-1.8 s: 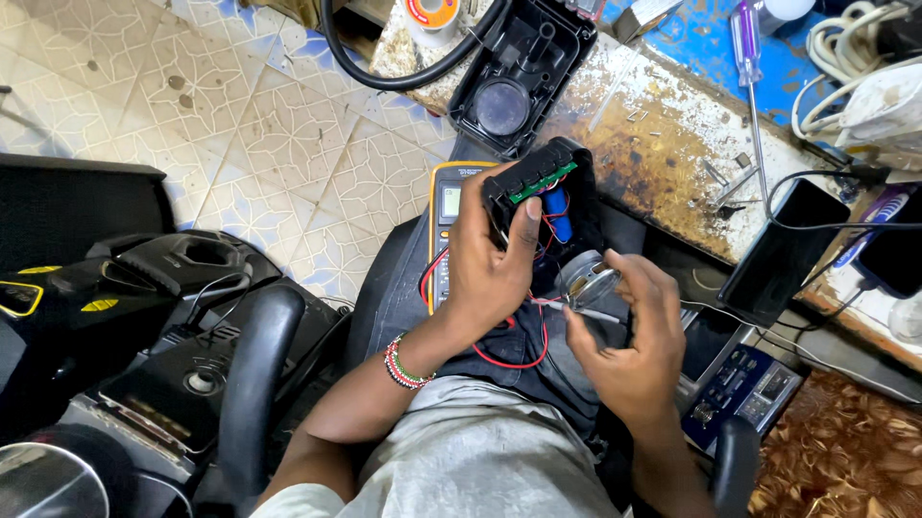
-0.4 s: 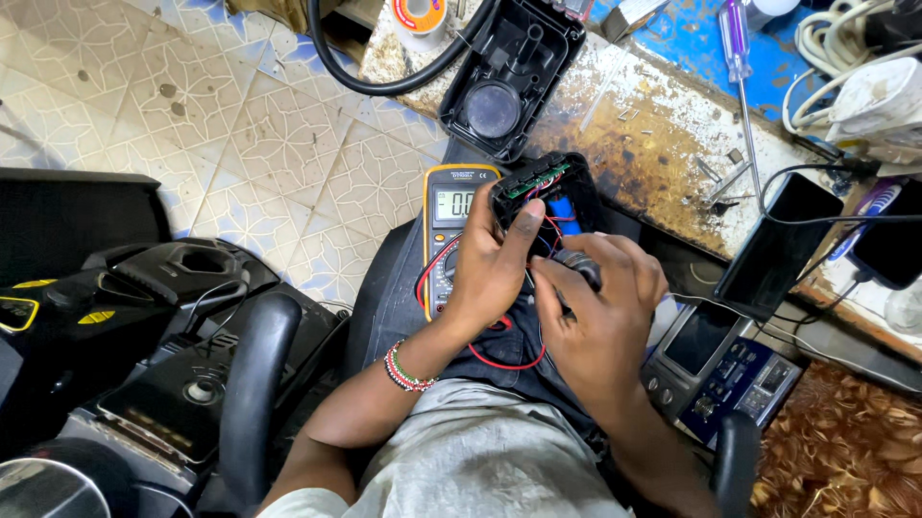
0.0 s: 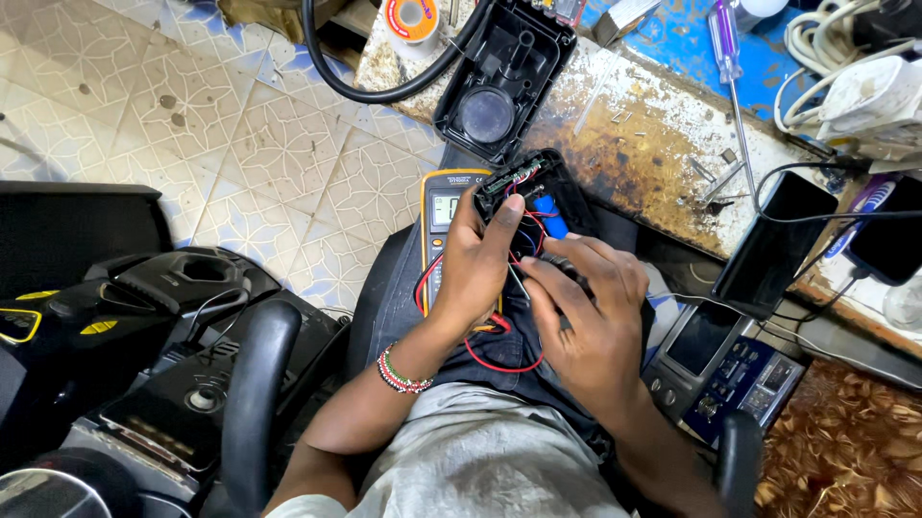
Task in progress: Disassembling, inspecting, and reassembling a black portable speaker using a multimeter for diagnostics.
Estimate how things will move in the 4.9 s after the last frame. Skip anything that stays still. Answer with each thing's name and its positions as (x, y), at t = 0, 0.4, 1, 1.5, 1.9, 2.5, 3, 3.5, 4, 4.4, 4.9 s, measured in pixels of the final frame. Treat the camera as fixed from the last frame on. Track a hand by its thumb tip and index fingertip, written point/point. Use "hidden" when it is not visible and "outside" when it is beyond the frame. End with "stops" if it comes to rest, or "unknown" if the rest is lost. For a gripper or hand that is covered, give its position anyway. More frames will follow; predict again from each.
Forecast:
black speaker back housing with battery and wiring: (533, 209) (519, 214) (370, 248) (417, 239) (456, 236) (476, 255) (515, 277) (517, 275) (521, 282) (527, 283) (532, 257)
black speaker front cover: (506, 79) (506, 79) (491, 78) (526, 102) (667, 143) (660, 184) (683, 220) (741, 269) (704, 277) (639, 255) (643, 282)
round speaker driver: (555, 270) (542, 275) (385, 290) (424, 277) (463, 277) (481, 300) (517, 326) (519, 318) (519, 331) (528, 335) (547, 302)
left hand: (509, 197)/(507, 188) (495, 193)/(498, 189) (311, 207)/(341, 194) (348, 190)/(404, 176) (390, 174)/(452, 169) (435, 188)/(503, 186) (479, 204)/(536, 216) (476, 202)/(513, 209) (483, 216)/(520, 218) (494, 221)/(527, 224) (491, 200)/(531, 197)
right hand: (531, 277)/(524, 259) (505, 312)/(504, 261) (489, 147)/(461, 169) (571, 168)/(549, 178) (639, 250)/(633, 177) (641, 291)/(644, 194) (754, 276)/(659, 182) (718, 308)/(721, 191) (628, 312)/(732, 228) (756, 327)/(690, 218) (605, 364)/(700, 258)

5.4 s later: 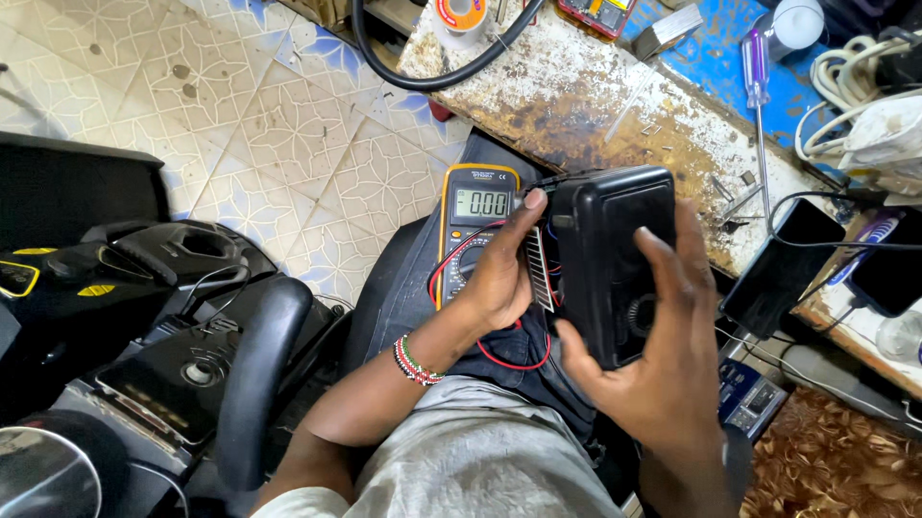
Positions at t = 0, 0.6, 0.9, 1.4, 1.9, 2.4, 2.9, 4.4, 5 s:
black speaker back housing with battery and wiring: (550, 252) (588, 246) (590, 246) (589, 246) (596, 250) (596, 243) (593, 245) (580, 232) (582, 238)
black speaker front cover: (617, 263) (731, 272) (720, 280) (715, 281) (754, 250) (711, 258) (729, 247) (742, 247) (800, 274)
round speaker driver: (593, 293) (618, 283) (615, 290) (608, 294) (620, 298) (618, 292) (619, 294) (603, 276) (604, 282)
left hand: (541, 195)/(578, 198) (574, 285)/(580, 223) (585, 282)/(585, 248) (581, 259)/(565, 183) (578, 238)/(579, 190) (559, 223)/(566, 189) (565, 233)/(551, 178) (589, 260)/(558, 175) (590, 261)/(563, 174)
right hand: (564, 320)/(643, 238) (777, 357)/(771, 236) (767, 371)/(770, 243) (692, 362)/(764, 251) (740, 358)/(803, 213) (677, 339)/(768, 209) (744, 333)/(747, 199) (832, 311)/(736, 200) (839, 343)/(803, 198)

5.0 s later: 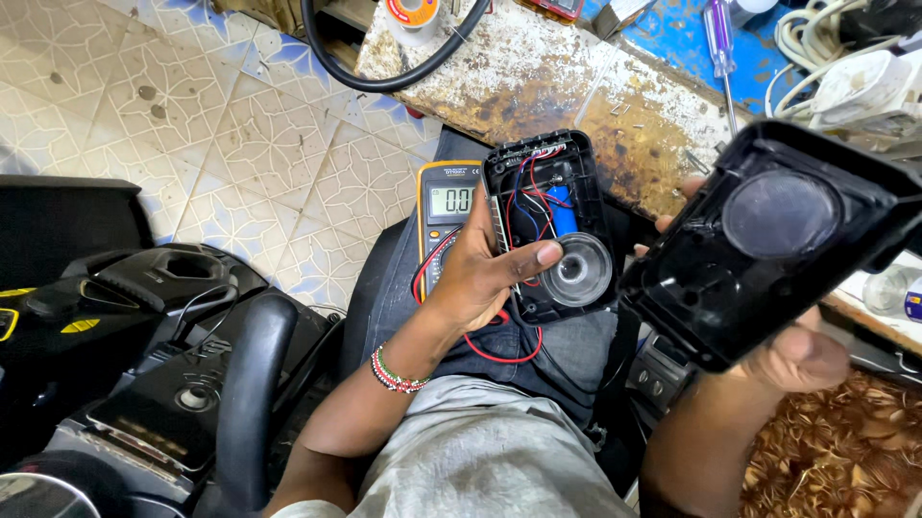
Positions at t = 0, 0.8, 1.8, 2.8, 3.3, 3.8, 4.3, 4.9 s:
black speaker back housing with battery and wiring: (549, 226) (532, 224) (532, 215) (527, 224) (542, 234) (554, 231) (519, 233) (519, 233)
black speaker front cover: (764, 242) (757, 247) (720, 255) (596, 220) (603, 222) (631, 214) (561, 214) (577, 223)
round speaker driver: (575, 268) (544, 261) (552, 252) hidden hidden (584, 268) hidden hidden
left hand: (559, 248)/(525, 163) (520, 235)/(522, 176) (531, 230)/(513, 167) (500, 203)/(509, 167) (510, 202)/(526, 172) (518, 206)/(529, 167) (507, 199)/(531, 166) (556, 238)/(534, 166)
right hand: (804, 308)/(762, 164) (694, 314)/(794, 188) (764, 318)/(731, 194) (537, 277)/(619, 155) (552, 281)/(646, 150) (587, 282)/(675, 140) (522, 273)/(587, 146) (542, 290)/(595, 164)

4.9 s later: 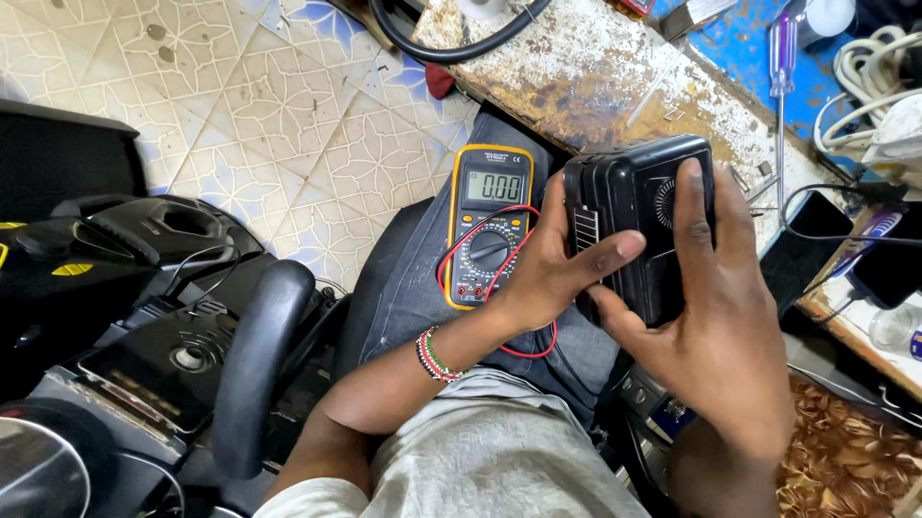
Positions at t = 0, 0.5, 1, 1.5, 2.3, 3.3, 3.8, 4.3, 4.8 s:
black speaker back housing with battery and wiring: (582, 230) (581, 218) (590, 214) (551, 200) (623, 254) (658, 283) (638, 257) (619, 275) (628, 221)
black speaker front cover: (651, 227) (647, 219) (662, 221) (623, 226) (620, 296) (659, 326) (644, 304) (649, 323) (695, 255)
left hand: (631, 240)/(603, 163) (647, 225)/(606, 167) (673, 229)/(622, 161) (625, 252)/(589, 159) (600, 328)/(593, 217) (617, 356)/(628, 240) (611, 343)/(598, 226) (623, 364)/(640, 271) (624, 264)/(631, 203)
right hand: (601, 291)/(689, 168) (618, 301)/(695, 174) (602, 318)/(721, 188) (648, 287)/(644, 222) (634, 349)/(684, 235) (684, 369)/(720, 254) (677, 341)/(699, 229) (650, 345)/(662, 236) (636, 327)/(751, 227)

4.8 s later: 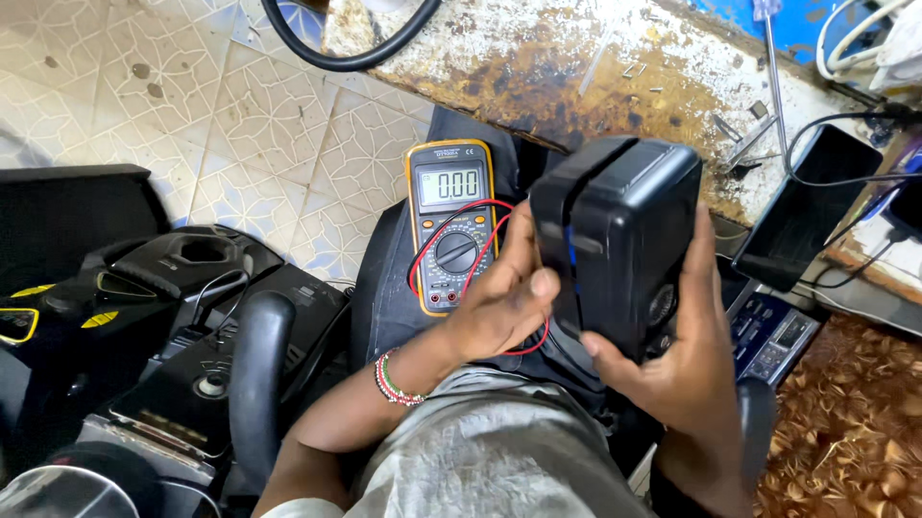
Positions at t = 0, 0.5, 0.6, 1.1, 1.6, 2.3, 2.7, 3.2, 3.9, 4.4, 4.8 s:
black speaker back housing with battery and wiring: (562, 223) (600, 252) (611, 260) (644, 349) (641, 335) (622, 352) (621, 363) (609, 370) (579, 340) (496, 307) (488, 295)
black speaker front cover: (638, 252) (689, 273) (712, 284) (837, 311) (863, 326) (822, 317) (802, 311) (797, 316) (685, 256) (677, 261) (667, 245)
left hand: (549, 279)/(571, 198) (636, 336)/(616, 177) (655, 348)/(628, 176) (630, 388)/(712, 248) (655, 359)/(655, 248) (696, 431)/(613, 174) (716, 458)/(626, 177) (705, 455)/(625, 177) (570, 351)/(555, 341) (574, 351)/(556, 314) (576, 349)/(564, 299)
right hand: (585, 336)/(703, 209) (680, 371)/(729, 215) (718, 367)/(755, 212) (887, 477)/(900, 203) (899, 447)/(895, 209) (766, 372)/(911, 269) (741, 385)/(856, 242) (781, 360)/(863, 251) outside/(837, 455) (630, 439)/(696, 437) (668, 397)/(654, 383)

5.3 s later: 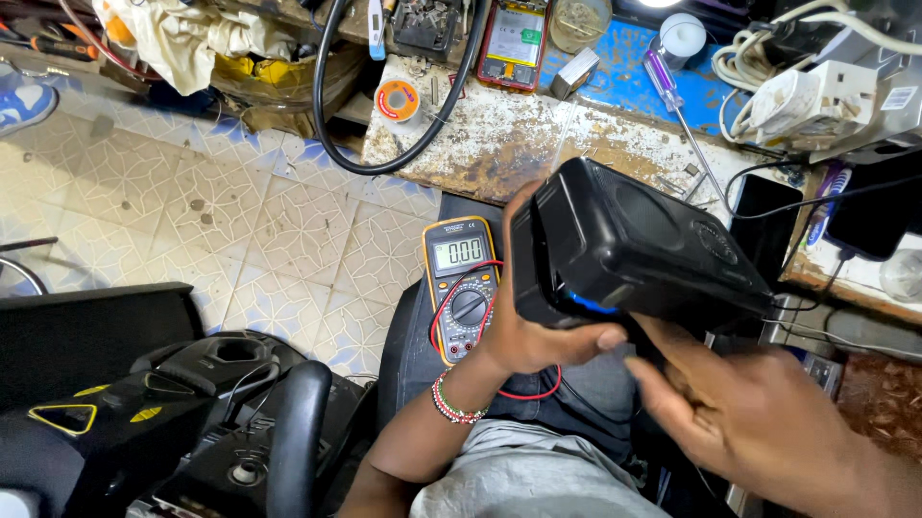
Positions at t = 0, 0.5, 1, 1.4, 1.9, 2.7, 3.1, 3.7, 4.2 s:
black speaker back housing with battery and wiring: (562, 305) (567, 276) (554, 258) (555, 260) (488, 260) (540, 284) (529, 296) stops
black speaker front cover: (648, 248) (643, 247) (622, 251) (616, 257) (553, 295) (634, 248) (617, 244) (592, 225) (592, 225)
round speaker driver: hidden hidden hidden hidden hidden (557, 240) (543, 273) (562, 280) (627, 271)
left hand: (617, 331)/(544, 185) (623, 328)/(568, 181) (619, 327)/(568, 187) (615, 344)/(575, 186) (509, 312)/(557, 218) (517, 260)/(560, 198) (481, 273)/(563, 215) (520, 295)/(572, 223) (521, 309)/(561, 223)
right hand: (641, 380)/(634, 313) (662, 317)/(638, 181) (629, 324)/(650, 202) (617, 341)/(650, 217) (534, 378)/(600, 261) (691, 297)/(658, 235) (687, 258)/(664, 229) (544, 316)/(546, 252) (613, 301)/(636, 237)

